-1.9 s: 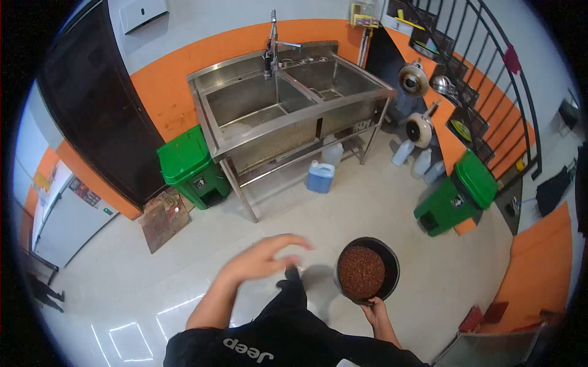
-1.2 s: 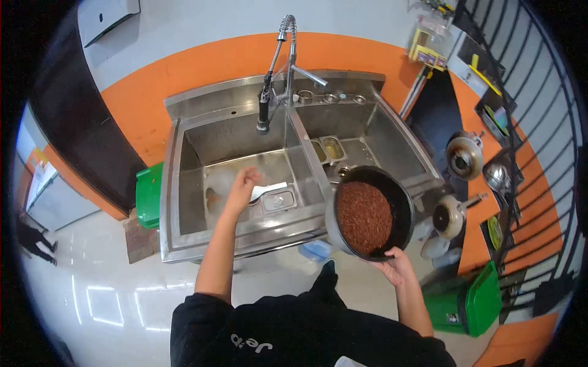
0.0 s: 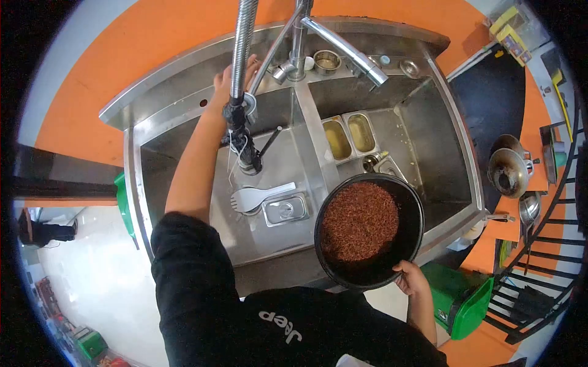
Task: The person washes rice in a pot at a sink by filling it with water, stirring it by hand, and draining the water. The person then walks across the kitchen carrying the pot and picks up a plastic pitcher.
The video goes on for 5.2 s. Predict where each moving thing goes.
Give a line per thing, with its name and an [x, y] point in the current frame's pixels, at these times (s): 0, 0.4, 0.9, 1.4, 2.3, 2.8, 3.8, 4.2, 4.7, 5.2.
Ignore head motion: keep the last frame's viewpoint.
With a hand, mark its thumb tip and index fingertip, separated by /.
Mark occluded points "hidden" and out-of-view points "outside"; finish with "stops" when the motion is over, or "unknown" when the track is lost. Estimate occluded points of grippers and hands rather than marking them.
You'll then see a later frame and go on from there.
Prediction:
black pot of red rice: [369, 231] [356, 215] [285, 229] [245, 186] [250, 162] [251, 157] [265, 150] [267, 153] [312, 137] [325, 140]
spring-neck faucet with black sprayer: [236, 110] [236, 110] [236, 110] [236, 110] [257, 101] [285, 91] [245, 114] [323, 112] [338, 120] [338, 120]
left hand: [246, 87]/[250, 69] [281, 225]/[290, 209] [260, 269]/[267, 260] [240, 213]/[239, 204] [248, 192]/[232, 181] [247, 186]/[233, 175] [250, 188]/[254, 176] [254, 194]/[258, 178] [298, 186]/[299, 165] [318, 193]/[317, 183]
right hand: [395, 265]/[393, 264] [391, 246]/[393, 246] [410, 108]/[410, 85] [276, 86]/[278, 68] [254, 93]/[240, 100] [288, 106]/[286, 114] [239, 94]/[240, 94] [254, 92]/[251, 85] [421, 71]/[408, 67] [372, 145]/[374, 140]

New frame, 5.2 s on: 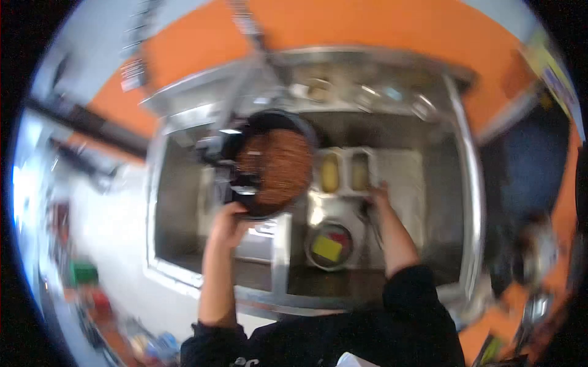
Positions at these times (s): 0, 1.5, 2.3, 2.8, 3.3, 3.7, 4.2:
black pot of red rice: [268, 165] [262, 164] [279, 153] [278, 155] [280, 159] [295, 159] [344, 176]
small rectangular steel pan: [360, 172] [418, 191] stops
small rectangular steel pan: [330, 172] [349, 187] [409, 245] stops
black long-handled spoon: hidden [347, 155] [347, 155] [347, 155] [355, 155] [395, 164] [395, 164]
left hand: [242, 209]/[252, 201] [248, 201]/[255, 192] [261, 194]/[273, 185] [264, 195]/[272, 183] [262, 195]/[269, 187] [281, 201]/[287, 195] [328, 200]/[318, 190]
right hand: [370, 185]/[377, 180] [358, 198]/[362, 192] [419, 250]/[423, 242] [340, 178]/[333, 166] [341, 166]/[340, 152] [377, 154]/[375, 146] [377, 175]/[384, 161]

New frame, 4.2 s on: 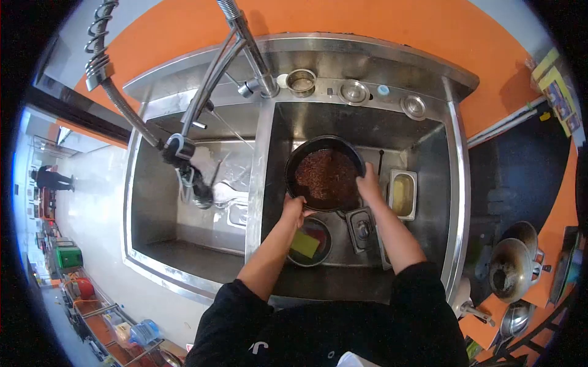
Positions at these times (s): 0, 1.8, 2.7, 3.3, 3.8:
left hand: [306, 199]/[297, 187] [193, 303]/[185, 295] [261, 353]/[261, 344] outside [233, 294]/[226, 278]
right hand: [360, 176]/[368, 162] [318, 168]/[314, 169] [326, 189]/[327, 183] [344, 201]/[341, 198] [308, 191]/[300, 171]

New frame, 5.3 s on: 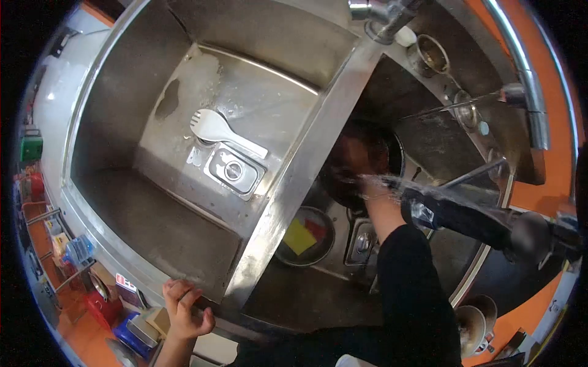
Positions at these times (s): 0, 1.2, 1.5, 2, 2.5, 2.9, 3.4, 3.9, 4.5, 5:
left hand: [208, 308]/[197, 293] [201, 305]/[193, 293] [202, 304]/[194, 293] [200, 302]/[194, 293] [202, 301]/[197, 292] [201, 302]/[196, 293] [200, 301]/[196, 293] [197, 298]/[195, 291] [195, 300]/[192, 294] [236, 320]/[242, 317]
right hand: [347, 174]/[353, 161] [345, 173]/[343, 154] [344, 156]/[342, 146] [342, 171]/[342, 150] [344, 143]/[349, 127] [352, 176]/[343, 155] [340, 141]/[346, 126] [339, 162]/[335, 143] [346, 166]/[345, 150] [345, 153]/[349, 139]

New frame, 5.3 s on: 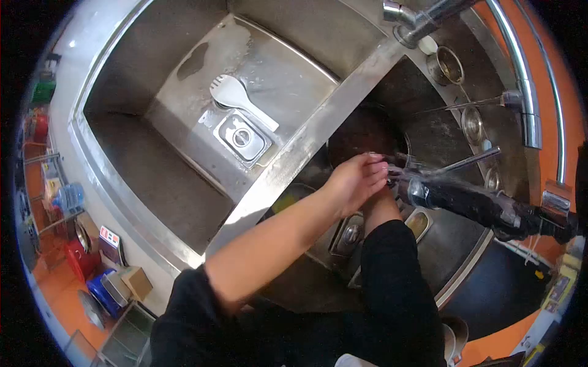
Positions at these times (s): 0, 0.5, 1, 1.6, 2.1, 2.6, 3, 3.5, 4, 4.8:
black pot of red rice: [369, 142] [367, 148] [374, 147] [377, 149] stops
left hand: [368, 153]/[381, 157] [350, 180]/[348, 171] [348, 171]/[347, 169] [353, 174]/[349, 176] [353, 176]/[351, 176] [354, 170]/[353, 171] [352, 178]/[350, 177] [356, 177]/[358, 169] [349, 185]/[350, 178] [351, 180]/[350, 175]
right hand: [350, 152]/[355, 140] [353, 146]/[359, 130] [354, 140]/[357, 122] [361, 131]/[357, 134] [370, 146]/[375, 137] [355, 145]/[357, 125] [360, 131]/[369, 116] [366, 169]/[368, 145] [351, 135]/[363, 118] [360, 159]/[367, 149]

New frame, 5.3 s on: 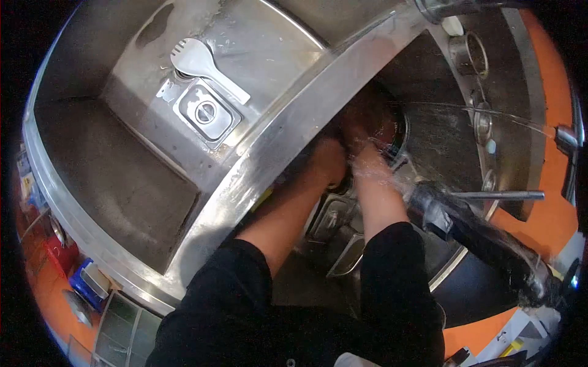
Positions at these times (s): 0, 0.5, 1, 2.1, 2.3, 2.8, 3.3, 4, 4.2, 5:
black pot of red rice: [367, 127] [362, 125] [344, 174] [380, 226] [391, 266] [331, 359] outside outside outside outside
left hand: [336, 170]/[335, 163] [337, 165]/[335, 162] [325, 225]/[325, 213] [338, 223]/[361, 185] [346, 283]/[377, 232] outside/[278, 360] outside unknown
right hand: [339, 103]/[344, 93] [351, 122]/[360, 107] [345, 187]/[349, 177] [381, 262]/[389, 247] [385, 294]/[395, 276] [337, 362]/[351, 338] outside/[307, 344] outside/[307, 340] outside/[315, 338] outside/[321, 327]

